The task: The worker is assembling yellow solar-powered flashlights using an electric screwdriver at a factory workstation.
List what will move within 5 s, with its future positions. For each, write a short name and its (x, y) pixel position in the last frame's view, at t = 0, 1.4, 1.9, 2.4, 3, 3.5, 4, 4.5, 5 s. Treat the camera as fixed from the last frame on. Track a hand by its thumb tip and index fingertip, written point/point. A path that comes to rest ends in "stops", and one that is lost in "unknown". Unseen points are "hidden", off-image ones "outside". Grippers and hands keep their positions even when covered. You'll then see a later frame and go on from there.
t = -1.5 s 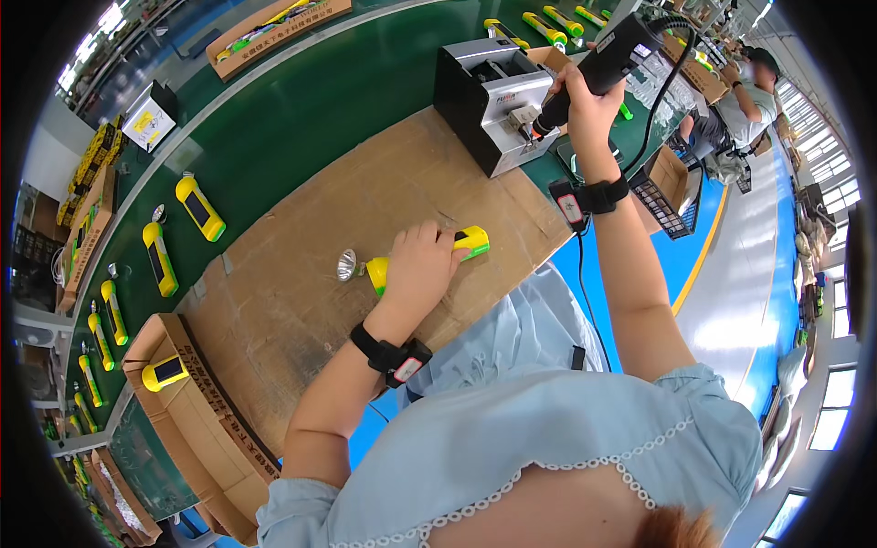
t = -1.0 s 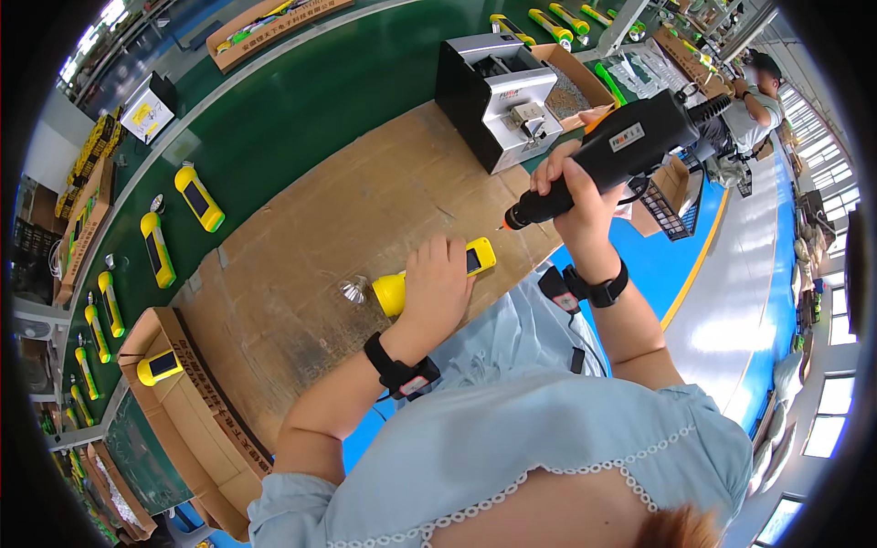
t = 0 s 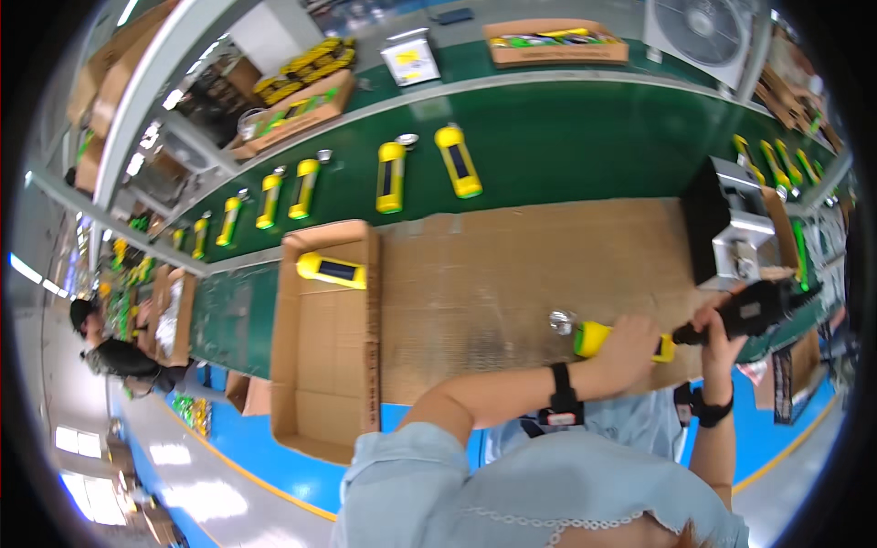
black electric screwdriver: (747, 312) (795, 220) (766, 325) (725, 334) (738, 300) (793, 222) (783, 224) (776, 311) (749, 303)
yellow and green solar flashlight: (623, 342) (655, 323) (646, 321) (645, 324) (645, 322) (662, 323) (662, 323) (657, 322) (644, 326)
left hand: (649, 366)/(654, 336) (637, 341)/(647, 310) (638, 338)/(650, 287) (637, 341)/(651, 288) (628, 335)/(640, 284) (629, 336)/(641, 286) (630, 338)/(643, 290) stops
right hand: (709, 311)/(728, 288) (780, 215)/(792, 199) (738, 320)/(762, 269) (679, 328)/(707, 293) (713, 304)/(744, 265) (786, 215)/(799, 212) (771, 218)/(788, 209) (753, 291)/(774, 259) (708, 289)/(732, 249)

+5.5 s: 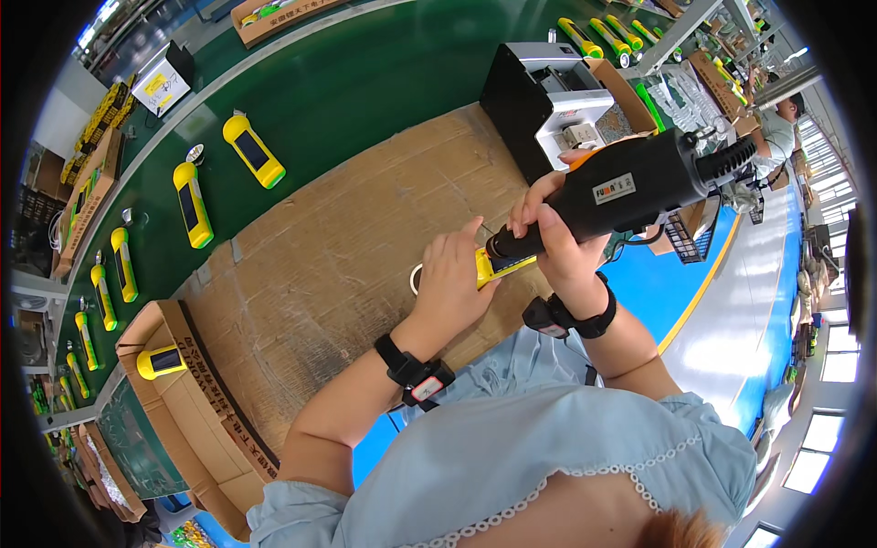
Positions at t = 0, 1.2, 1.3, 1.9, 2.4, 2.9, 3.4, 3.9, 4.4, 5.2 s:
black electric screwdriver: (606, 192) (622, 204) (622, 204) (622, 204) (622, 204) (622, 204) (622, 204) (644, 141) (639, 170) (666, 102)
yellow and green solar flashlight: (491, 263) (438, 192) (425, 177) (432, 54) stops
yellow and green solar flashlight: (254, 151) (254, 151) (254, 151) (254, 151) (287, 183) (333, 224) (391, 274) (469, 269) (480, 251) (479, 250)
left hand: (492, 278)/(480, 221) (432, 241)/(402, 215) (418, 226)/(384, 200) (321, 94)/(282, 90) (287, 179)/(250, 170) (332, 211)/(290, 192) (389, 242)/(354, 213) (431, 271)/(454, 235) (463, 274)/(459, 239) (464, 273)/(462, 239)
right hand: (538, 211)/(560, 152) (625, 299)/(639, 252) (634, 309)/(645, 270) (630, 186)/(644, 176) (636, 191)/(662, 183) (637, 199)/(661, 185) (695, 229)/(696, 224) (643, 212)/(667, 192) (596, 185)/(641, 156) (644, 77)/(660, 80)

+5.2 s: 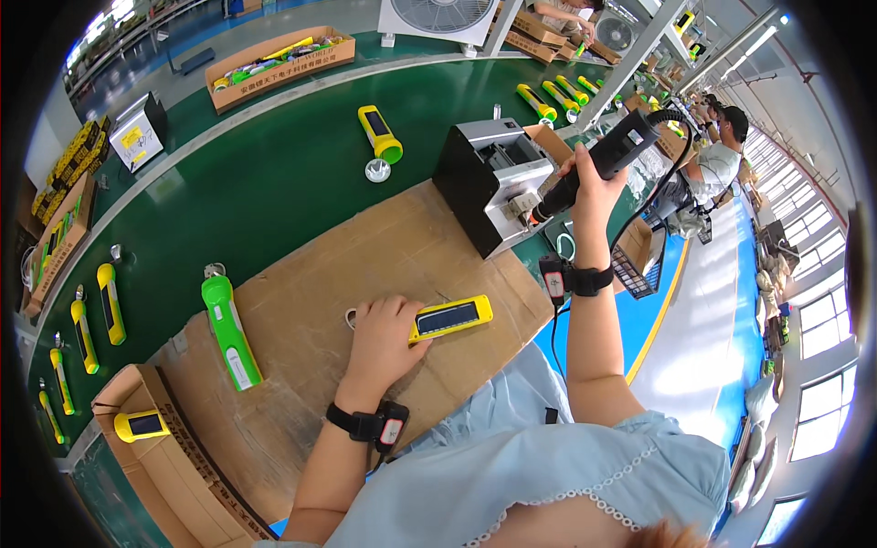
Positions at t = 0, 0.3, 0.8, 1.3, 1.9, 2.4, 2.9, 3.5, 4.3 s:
black electric screwdriver: (600, 162) (600, 218) (598, 270) (602, 281) (579, 276) (595, 260) (605, 171) (588, 229) (551, 231)
right hand: (578, 145)/(594, 144) (582, 201)/(596, 178) (568, 267)/(591, 231) (565, 275)/(592, 243) (530, 279)/(553, 251) (571, 251)/(594, 216) (591, 154)/(608, 156) (558, 222)/(576, 198) (513, 236)/(527, 219)

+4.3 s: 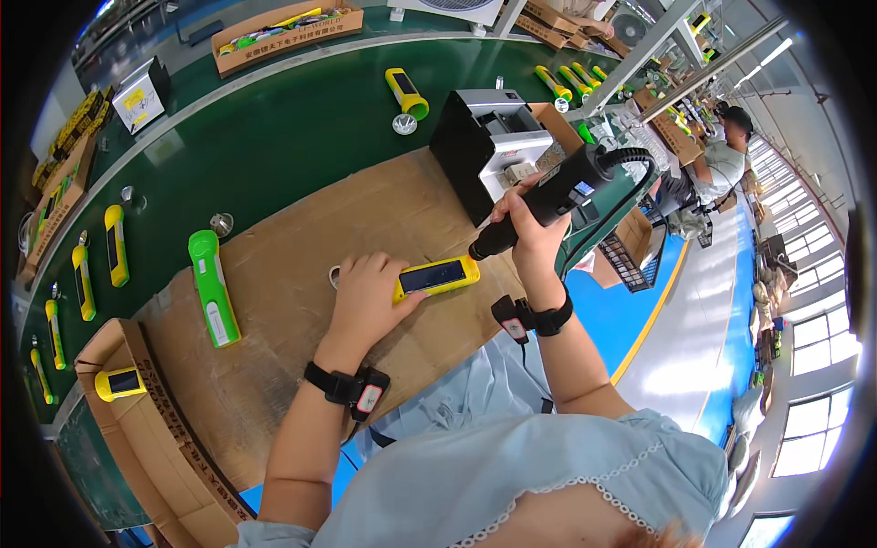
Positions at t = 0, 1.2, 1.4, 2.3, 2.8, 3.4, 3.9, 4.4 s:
black electric screwdriver: (548, 199) (609, 191) (639, 250) (547, 283) (538, 266) (507, 288) (500, 273) (633, 165)
yellow and green solar flashlight: (423, 279) (446, 267) (449, 277) (428, 292) (428, 287) (426, 296) (429, 298) (442, 275)
left hand: (419, 297)/(406, 269) (408, 285)/(422, 265) (424, 296)/(423, 271) (425, 307)/(414, 282) (426, 304)/(415, 276) (427, 313)/(414, 287) (432, 313)/(419, 288) (427, 301)/(424, 263)
right hand: (508, 197)/(523, 182) (594, 174)/(603, 144) (630, 241)/(649, 202) (510, 296)/(552, 221) (479, 274)/(522, 201) (447, 299)/(487, 253) (439, 288)/(469, 248) (610, 140)/(647, 148)

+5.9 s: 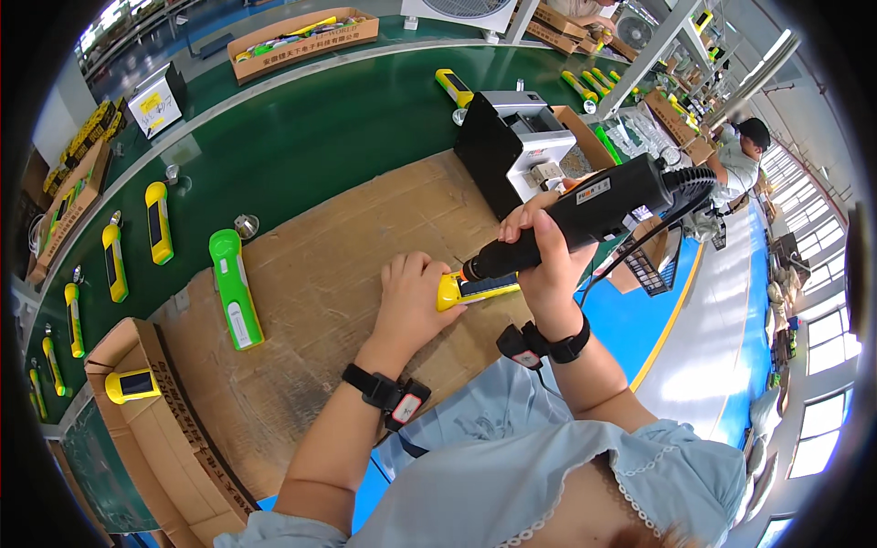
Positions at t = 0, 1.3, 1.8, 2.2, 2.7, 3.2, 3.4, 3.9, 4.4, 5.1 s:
black electric screwdriver: (578, 215) (520, 191) (516, 197) (489, 189) (624, 194) (623, 249) (633, 232) (654, 161) (627, 133) (630, 219)
yellow and green solar flashlight: (463, 288) (461, 289) (458, 288) (495, 283) (493, 290) (438, 155) (451, 111) stops
yellow and green solar flashlight: (236, 289) (236, 289) (236, 289) (236, 289) (236, 289) (236, 289) (236, 289) (248, 293) (428, 320) (426, 262)
left hand: (459, 306)/(447, 273) (451, 311)/(442, 271) (441, 307)/(437, 267) (433, 313)/(437, 261) (418, 320)/(414, 273) (422, 192)/(377, 161) (444, 179)/(409, 146) (290, 327)/(267, 300) (470, 325)/(459, 294) (409, 257)/(403, 243)
right hand: (536, 214)/(560, 175) (464, 221)/(480, 170) (458, 221)/(486, 181) (453, 221)/(496, 185) (602, 227)/(628, 199) (603, 267)/(629, 247) (611, 246)/(640, 230) (629, 153)/(645, 154) (606, 123)/(622, 126) (602, 221)/(620, 184)

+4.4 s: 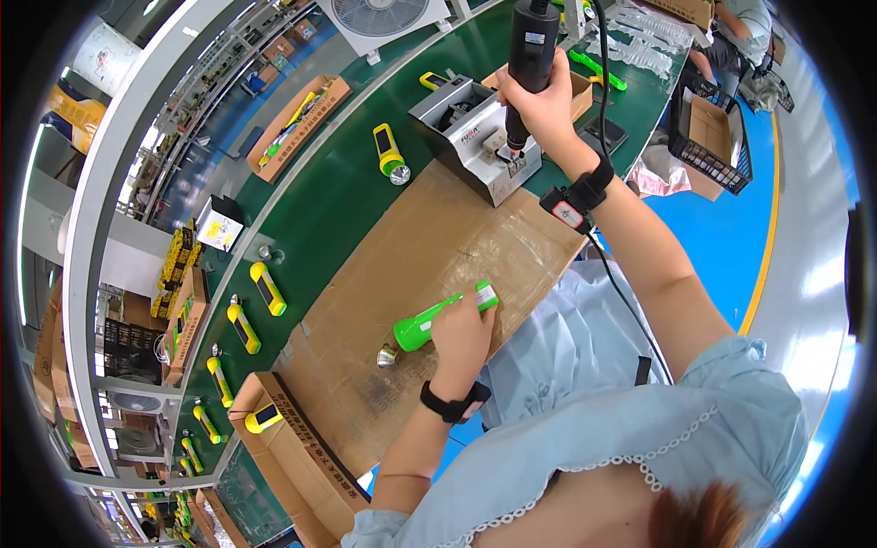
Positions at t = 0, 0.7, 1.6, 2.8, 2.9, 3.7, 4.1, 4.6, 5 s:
black electric screwdriver: (529, 66) (552, 162) (502, 191) (488, 175) (488, 176) (485, 197) (479, 203) (545, 92) (506, 73)
yellow and green solar flashlight: (444, 316) (429, 272) (444, 283) (439, 278) (439, 280) (445, 287) (444, 290) (454, 290) (451, 287)
left hand: (492, 308)/(472, 285) (418, 271)/(411, 262) (431, 278)/(428, 279) (434, 283)/(427, 282) (434, 283)/(427, 282) (455, 304)/(432, 283) (453, 306)/(431, 287) (449, 308)/(438, 285) (448, 302)/(437, 282)
right hand: (493, 77)/(524, 61) (516, 185)/(525, 133) (465, 222)/(475, 167) (453, 205)/(459, 148) (453, 206)/(459, 148) (457, 238)/(460, 183) (451, 249)/(455, 200) (492, 115)/(532, 81) (473, 91)/(502, 67)

